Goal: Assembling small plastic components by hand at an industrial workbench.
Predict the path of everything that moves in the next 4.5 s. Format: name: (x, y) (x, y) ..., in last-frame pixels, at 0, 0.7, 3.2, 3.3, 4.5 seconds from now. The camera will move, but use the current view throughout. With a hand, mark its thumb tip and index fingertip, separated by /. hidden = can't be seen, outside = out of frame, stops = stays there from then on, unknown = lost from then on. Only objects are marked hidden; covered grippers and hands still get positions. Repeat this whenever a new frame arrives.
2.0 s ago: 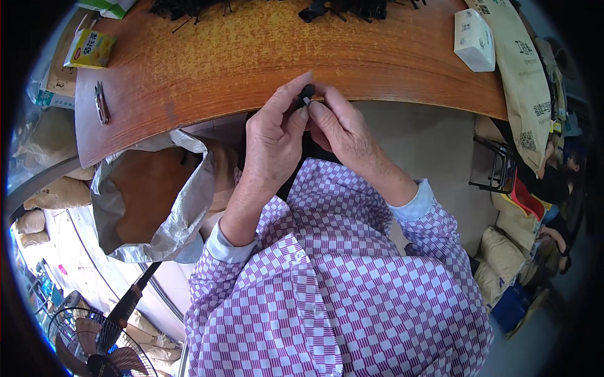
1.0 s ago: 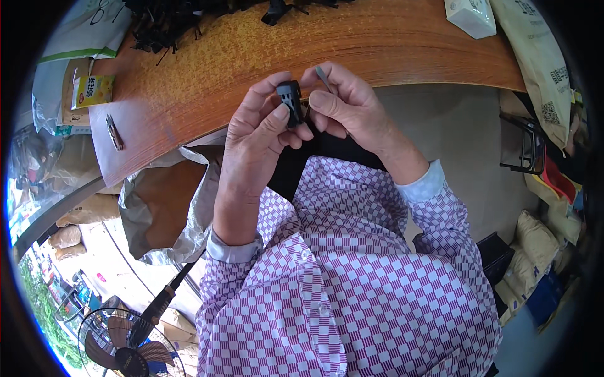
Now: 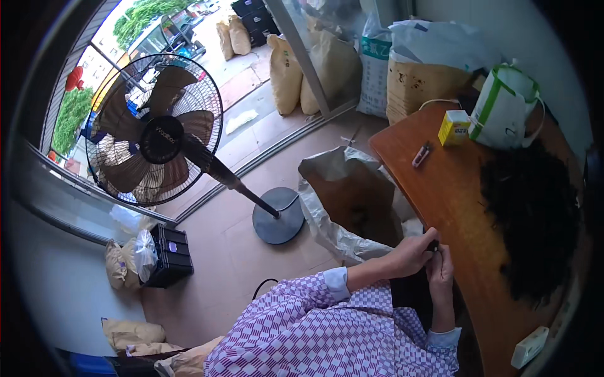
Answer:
thin metal trimming blade: hidden hidden (471, 296) (471, 296) (487, 310)
small black plastic part: (433, 246) (383, 189) hidden hidden hidden
small black plastic part: hidden hidden (471, 289) (470, 289) (475, 307)
left hand: (428, 255)/(436, 241) (386, 196)/(386, 187) (464, 298)/(478, 287) (464, 298)/(477, 288) (481, 306)/(492, 301)
right hand: (437, 252)/(430, 250) (431, 291)/(429, 285) (472, 301)/(466, 301) (470, 301)/(465, 302) (482, 311)/(484, 299)

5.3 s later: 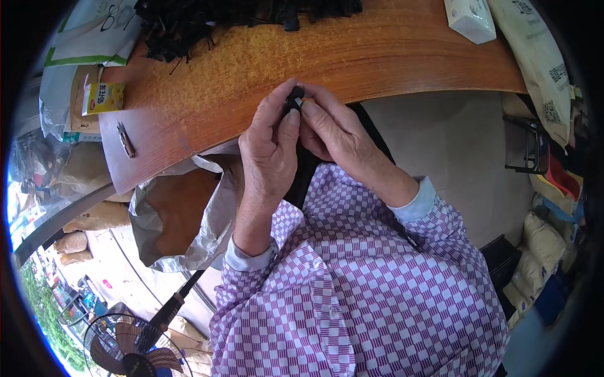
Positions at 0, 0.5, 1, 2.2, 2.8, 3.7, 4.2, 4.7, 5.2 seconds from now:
thin metal trimming blade: (299, 103) (250, 118) (345, 17) (356, 64) (287, 106) (302, 89) (334, 83) (297, 100) (263, 112)
small black plastic part: (293, 100) (249, 115) hidden hidden hidden hidden hidden hidden hidden
small black plastic part: hidden hidden hidden (317, 52) (275, 105) (267, 93) (313, 110) (287, 105) (260, 111)
left hand: (293, 114)/(290, 85) (248, 127)/(245, 103) (183, 161)/(175, 145) (309, 50)/(308, 30) (292, 116)/(276, 93) (275, 100)/(262, 74) (306, 110)/(320, 82) (287, 114)/(283, 85) (261, 125)/(260, 97)
right hand: (310, 104)/(288, 91) (259, 111)/(246, 100) (346, 25)/(354, 20) (342, 72)/(338, 69) (292, 111)/(287, 110) (308, 93)/(303, 88) (319, 99)/(310, 94) (305, 101)/(288, 104) (269, 112)/(253, 105)

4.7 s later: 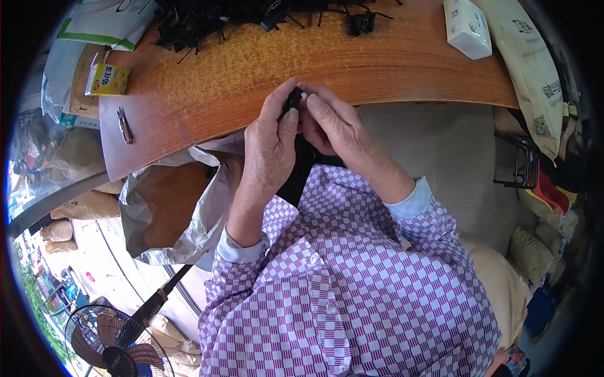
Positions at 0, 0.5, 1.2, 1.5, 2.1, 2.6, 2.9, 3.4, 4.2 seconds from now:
thin metal trimming blade: (304, 96) (270, 106) (326, 62) (346, 49) (313, 80) (285, 111) (292, 103) (307, 95) (276, 102)
small black plastic part: (293, 100) (267, 104) hidden hidden hidden hidden hidden hidden hidden
small black plastic part: (352, 25) (352, 25) (374, 35) (328, 51) (284, 120) (277, 109) (286, 104) (256, 105) (264, 135)
left hand: (292, 110)/(292, 82) (266, 118)/(268, 91) (206, 140)/(200, 118) (267, 68)/(279, 62) (278, 121)/(288, 95) (291, 118)/(281, 98) (292, 113)/(289, 93) (264, 108)/(259, 84) (263, 136)/(272, 102)
right hand: (313, 97)/(295, 100) (276, 105)/(260, 98) (378, 41)/(385, 36) (346, 61)/(343, 44) (297, 121)/(276, 102) (291, 115)/(289, 116) (295, 109)/(295, 112) (300, 103)/(291, 96) (269, 125)/(253, 114)

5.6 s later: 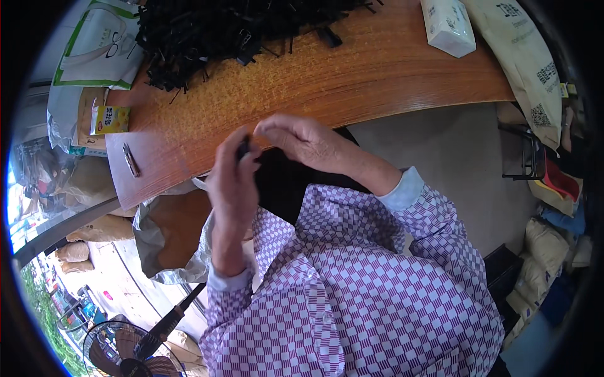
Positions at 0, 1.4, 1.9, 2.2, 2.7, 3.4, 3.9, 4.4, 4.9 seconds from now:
thin metal trimming blade: hidden hidden (287, 139) (281, 133) (292, 122) (313, 117) (299, 126) (277, 81) (257, 45)
small black plastic part: (329, 37) (287, 145) (280, 136) (277, 135) (262, 133) (301, 135) (296, 123) (256, 132) hidden
left hand: (246, 157)/(242, 131) (277, 152)/(281, 127) (291, 145)/(280, 128) (281, 144)/(271, 128) (240, 140)/(249, 115) (306, 149)/(304, 120) (295, 137)/(294, 111) (258, 145)/(248, 118) (237, 142)/(247, 147)
right hand: (266, 138)/(257, 126) (300, 141)/(296, 124) (292, 142)/(290, 146) (283, 143)/(282, 145) (277, 138)/(271, 128) (308, 127)/(304, 133) (305, 129)/(290, 122) (266, 126)/(256, 104) (252, 58)/(260, 50)

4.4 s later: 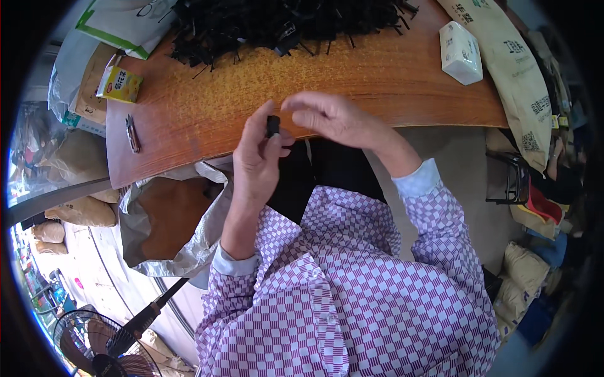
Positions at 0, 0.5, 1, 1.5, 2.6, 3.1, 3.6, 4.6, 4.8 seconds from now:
thin metal trimming blade: (308, 79) (292, 42) (323, 81) (323, 101) (326, 99) (338, 101) (304, 114) (312, 43) (330, 56)
small black plastic part: (273, 126) hidden hidden hidden (270, 155) hidden hidden hidden hidden
small black plastic part: hidden (298, 48) (313, 101) (317, 101) (277, 110) (318, 118) (295, 113) hidden hidden
left hand: (278, 138)/(273, 108) (261, 130)/(268, 137) (320, 116)/(305, 87) (318, 115)/(314, 91) (272, 112)/(272, 92) (324, 128)/(321, 100) (304, 125)/(300, 106) (204, 162)/(201, 149) (258, 120)/(263, 102)
right hand: (294, 118)/(285, 96) (285, 53)/(293, 47) (314, 89)/(314, 97) (329, 101)/(312, 95) (311, 110)/(303, 105) (324, 115)/(323, 118) (309, 117)/(306, 128) (316, 49)/(327, 51) (324, 66)/(332, 68)

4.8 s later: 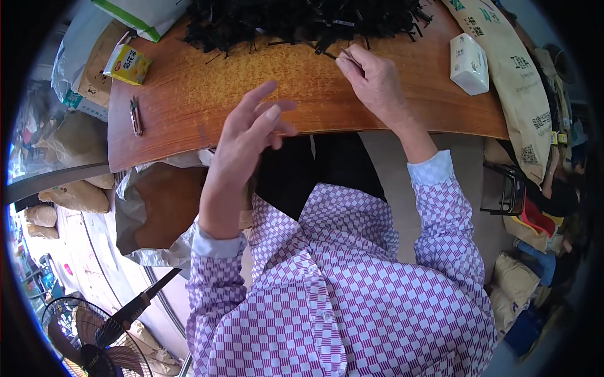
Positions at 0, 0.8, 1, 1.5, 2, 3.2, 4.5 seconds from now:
thin metal trimming blade: (347, 55) (330, 92) (324, 105) (305, 107) (320, 97) (314, 103) (346, 39)
small black plastic part: (326, 42) (324, 100) (314, 104) (297, 106) (301, 93) (310, 99) (164, 174)
left hand: (272, 109)/(277, 92) (335, 108)/(327, 88) (325, 114)/(318, 96) (306, 114)/(299, 96) (309, 100)/(306, 83) (307, 110)/(311, 85) (165, 183)/(159, 158)
right hand: (340, 63)/(348, 66) (353, 106)/(347, 105) (330, 110)/(330, 115) (310, 112)/(310, 114) (324, 101)/(317, 94) (324, 100)/(305, 95) (340, 46)/(349, 48)

